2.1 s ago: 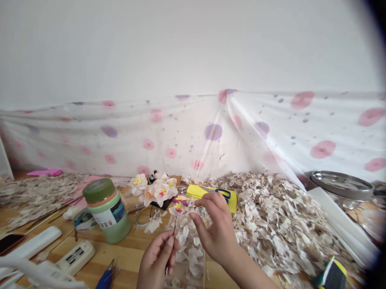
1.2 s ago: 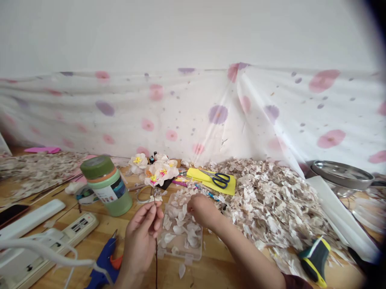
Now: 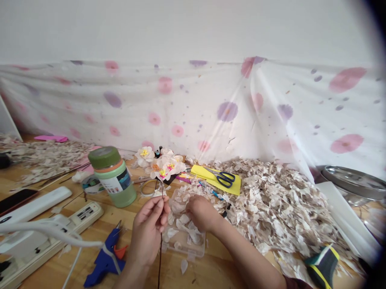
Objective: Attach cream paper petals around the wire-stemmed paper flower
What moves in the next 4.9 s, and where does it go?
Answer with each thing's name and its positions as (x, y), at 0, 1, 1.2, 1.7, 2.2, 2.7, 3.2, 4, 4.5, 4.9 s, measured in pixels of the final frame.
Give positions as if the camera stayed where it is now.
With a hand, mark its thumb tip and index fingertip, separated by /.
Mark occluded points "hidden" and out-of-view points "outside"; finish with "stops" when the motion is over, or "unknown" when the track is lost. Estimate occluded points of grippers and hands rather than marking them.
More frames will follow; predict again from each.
wire-stemmed paper flower: (162, 176) (165, 175) (165, 176) (165, 176) (168, 179) (169, 179) (169, 180) (165, 180) (169, 179) (175, 180)
cream paper petal: hidden hidden hidden hidden (187, 205) (178, 208) (180, 208) (180, 206) (181, 207) (185, 208)
left hand: (166, 200)/(167, 197) (168, 202)/(168, 199) (168, 202)/(169, 198) (168, 202)/(168, 199) (176, 203)/(176, 201) (178, 206)/(176, 203) (182, 210)/(176, 203) (177, 205)/(172, 201) (184, 210)/(177, 204) (188, 213)/(181, 205)
right hand: (189, 214)/(188, 215) (204, 214)/(195, 212) (204, 215)/(196, 214) (205, 220)/(199, 221) (186, 200)/(188, 203) (178, 207)/(177, 209) (182, 203)/(181, 210) (180, 206)/(183, 207) (179, 206)/(183, 208) (184, 213)/(189, 212)

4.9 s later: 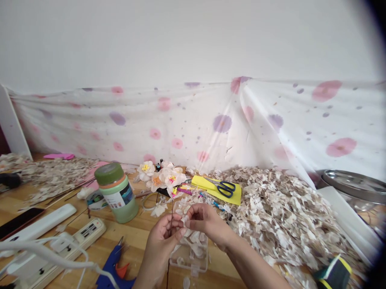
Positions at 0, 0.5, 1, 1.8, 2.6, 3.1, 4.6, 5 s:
wire-stemmed paper flower: (174, 193) (188, 199) (189, 200) (193, 200) (193, 201) (186, 198) (191, 204) (186, 204)
cream paper petal: (185, 220) (192, 207) (192, 205) (196, 200) (195, 200) hidden hidden hidden
left hand: (187, 226)/(181, 217) (188, 225)/(191, 223) (189, 225)/(193, 225) (191, 227)/(195, 227) (190, 229)/(195, 227) (185, 223)/(189, 222) (190, 231)/(185, 229) (184, 229)/(179, 226)
right hand: (183, 226)/(188, 224) (190, 210)/(194, 211) (190, 206)/(193, 212) (195, 201)/(196, 204) (195, 204)/(198, 203) (196, 202)/(198, 197) (202, 199)/(202, 205) (204, 194)/(208, 207)

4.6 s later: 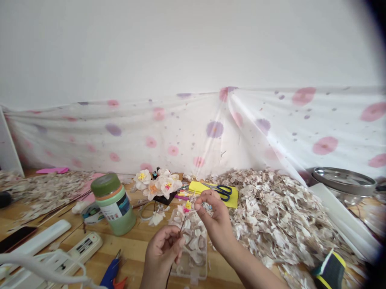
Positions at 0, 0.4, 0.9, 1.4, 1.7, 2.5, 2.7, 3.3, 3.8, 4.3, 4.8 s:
wire-stemmed paper flower: (186, 209) (182, 210) (166, 200) (167, 201) (166, 201) (153, 194) (153, 193) (155, 198) stops
left hand: (185, 236)/(181, 235) (180, 234)/(176, 232) (171, 226)/(169, 224) (171, 226)/(169, 225) (170, 226)/(168, 225) (160, 222)/(158, 221) (159, 222)/(157, 220) (161, 223)/(159, 222) (160, 222)/(158, 221) stops
right hand: (196, 203)/(196, 209) (198, 199)/(203, 211) (210, 227)/(206, 230) (202, 234)/(197, 235) (202, 242)/(195, 241) (196, 233)/(194, 236) (196, 233)/(191, 234) (197, 236)/(196, 241) (203, 240)/(194, 242) (191, 241)/(187, 242) (169, 236)/(168, 242)

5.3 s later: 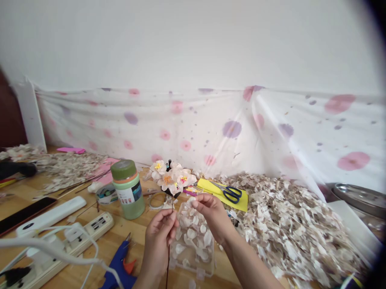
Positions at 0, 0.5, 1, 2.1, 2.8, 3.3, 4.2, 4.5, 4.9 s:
wire-stemmed paper flower: (174, 189) (187, 195) (187, 195) (192, 195) (193, 195) (191, 195) (181, 191) (157, 183) (154, 182)
left hand: (177, 212)/(175, 212) (191, 220)/(187, 220) (187, 219)/(187, 218) (190, 223)/(190, 222) (187, 228)/(190, 220) (185, 222)/(185, 218) (183, 215)/(183, 218) (163, 210)/(163, 209) (158, 208)/(159, 207)
right hand: (190, 202)/(190, 205) (193, 203)/(195, 206) (195, 199)/(197, 205) (197, 200)/(197, 204) (196, 201)/(200, 197) (194, 204)/(202, 188) (198, 201)/(198, 206) (204, 196)/(203, 205) (185, 229)/(183, 233)

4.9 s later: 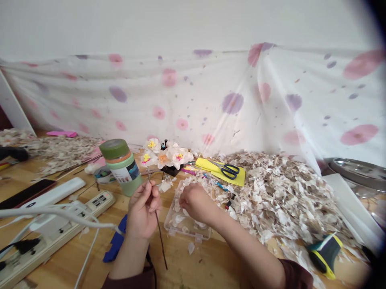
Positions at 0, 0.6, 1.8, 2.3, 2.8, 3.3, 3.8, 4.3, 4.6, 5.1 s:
wire-stemmed paper flower: (147, 160) (149, 160) (188, 172) (190, 173) (191, 174) (190, 176) (188, 172) (188, 176) (190, 181) (188, 178)
left hand: (153, 185)/(154, 184) (155, 184)/(156, 185) (188, 194)/(188, 200) (189, 196)/(191, 202) (191, 198)/(193, 203) (192, 201)/(194, 208) (187, 195)/(190, 201) (186, 206)/(189, 211) stops
right hand: (184, 203)/(182, 207) (182, 218)/(178, 221) (191, 178)/(192, 179) (192, 177)/(194, 178) (192, 177)/(195, 178) (192, 179)/(198, 179) (207, 173)/(206, 173) (190, 182)/(189, 188) (190, 184)/(189, 194) (192, 187)/(186, 194)

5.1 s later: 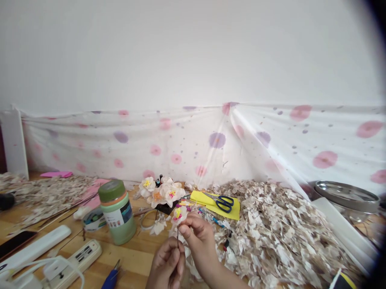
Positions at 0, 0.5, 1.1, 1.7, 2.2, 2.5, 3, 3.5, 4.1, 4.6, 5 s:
wire-stemmed paper flower: (179, 216) (181, 220) (180, 222) (222, 216) (234, 226) (228, 227) (230, 229) (222, 226) (224, 224) stops
left hand: (177, 248)/(182, 254) (180, 251)/(185, 255) (180, 250)/(184, 253) (196, 256)/(197, 250) (225, 246)/(225, 236) (227, 236)/(222, 222) (219, 229)/(222, 231) (212, 222)/(213, 218) (209, 220)/(211, 220) (212, 220)/(215, 224) (217, 221)/(217, 221)
right hand: (181, 225)/(177, 234) (181, 231)/(182, 242) (178, 229)/(180, 243) (212, 233)/(206, 239) (244, 225)/(233, 234) (236, 224)/(225, 228) (234, 226)/(226, 237) (232, 228)/(221, 237) (228, 230)/(223, 241) stops

